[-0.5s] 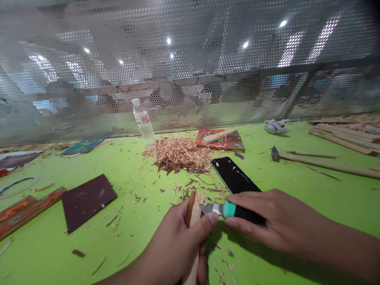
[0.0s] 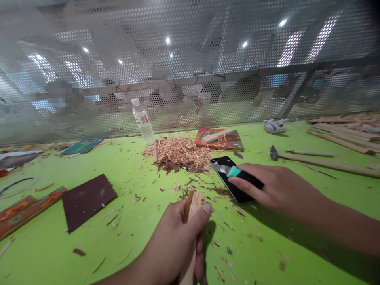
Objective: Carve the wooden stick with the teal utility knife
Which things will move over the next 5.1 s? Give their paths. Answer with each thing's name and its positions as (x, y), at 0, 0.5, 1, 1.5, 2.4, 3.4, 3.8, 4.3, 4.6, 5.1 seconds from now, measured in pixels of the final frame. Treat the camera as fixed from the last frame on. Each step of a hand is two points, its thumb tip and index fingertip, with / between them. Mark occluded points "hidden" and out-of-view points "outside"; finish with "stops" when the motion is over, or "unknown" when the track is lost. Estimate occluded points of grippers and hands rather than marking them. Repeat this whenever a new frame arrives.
teal and black utility knife: (237, 173) (232, 209) (232, 209) (232, 202) (232, 212) (237, 186) (235, 187) (233, 190) (230, 192) (229, 209)
left hand: (215, 204)/(206, 231) (224, 217)/(218, 219) (226, 213)/(217, 226) (220, 207)/(211, 229) (225, 215)/(216, 223) (215, 205)/(208, 228) (214, 200)/(210, 228) (193, 192)/(206, 227) (205, 193)/(206, 227) (213, 200)/(208, 218)
right hand: (230, 186)/(234, 187) (229, 220)/(232, 219) (228, 219)/(226, 214) (231, 211)/(231, 200) (227, 221)/(234, 226) (233, 200)/(236, 195) (229, 195)/(237, 197) (228, 199)/(234, 198) (229, 199)/(229, 195) (228, 215)/(222, 205)

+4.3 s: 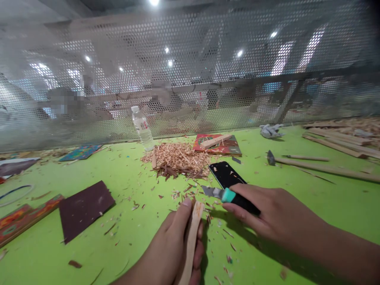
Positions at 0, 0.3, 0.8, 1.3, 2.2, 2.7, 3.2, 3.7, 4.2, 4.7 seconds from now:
wooden stick: (191, 241) (192, 241) (188, 237) (185, 239) (189, 238) (189, 238) (187, 234) (188, 236) stops
teal and black utility knife: (231, 196) (229, 198) (228, 216) (231, 200) (228, 221) (228, 222) (232, 208) (229, 213) (228, 217) (229, 218)
left hand: (192, 198)/(205, 235) (203, 200)/(205, 235) (211, 207)/(207, 225) (189, 199)/(198, 246) (214, 217)/(200, 202) (217, 215)/(206, 206) (213, 212)/(209, 215) (217, 216)/(211, 219) (218, 215)/(210, 218) (217, 219)/(211, 221)
right hand: (226, 206)/(232, 204) (228, 206)/(227, 201) (227, 222)/(221, 211) (231, 210)/(224, 200) (224, 230)/(225, 231) (224, 231)/(223, 227) (229, 218)/(232, 218) (225, 226)/(225, 220) (225, 229)/(223, 225) (224, 231)/(222, 223)

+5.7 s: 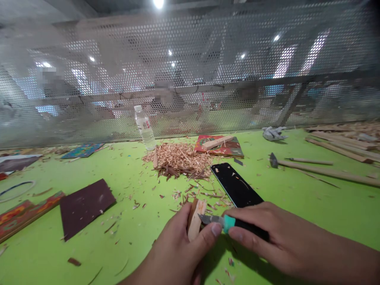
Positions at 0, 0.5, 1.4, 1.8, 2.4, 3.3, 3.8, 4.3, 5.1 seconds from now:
teal and black utility knife: (232, 225) (232, 225) (234, 225) (238, 212) (236, 226) (236, 226) (236, 226) (236, 225) (234, 223)
left hand: (220, 221)/(213, 221) (221, 223)/(213, 222) (222, 222)/(215, 224) (222, 219)/(216, 220) (227, 225)/(213, 225) (221, 219)/(214, 224) (223, 225)/(212, 227) stops
right hand: (226, 231)/(229, 240) (224, 231)/(230, 243) (233, 240)/(232, 233) (233, 222)/(233, 218) (228, 234)/(237, 243) unknown

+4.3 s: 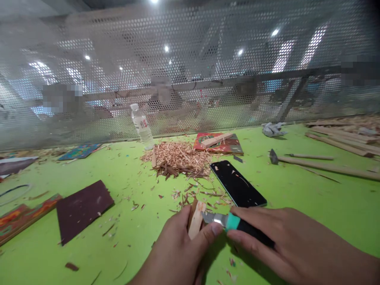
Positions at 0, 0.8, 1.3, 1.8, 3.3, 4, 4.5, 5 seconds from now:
wooden stick: (191, 238) (190, 239) (189, 238) (191, 238) (191, 237) (189, 237) (184, 247) (171, 280)
teal and black utility knife: (236, 224) (234, 222) (234, 220) hidden (236, 221) (234, 220) (239, 202) (271, 257)
left hand: (222, 222)/(211, 227) (222, 224)/(212, 225) (221, 218)/(213, 227) (219, 219)/(213, 224) (220, 221)/(211, 227) (220, 220)/(212, 225) (214, 211)/(209, 225) (198, 196)/(197, 229)
right hand: (228, 231)/(235, 233) (227, 231)/(228, 230) (231, 235)/(227, 220) unknown

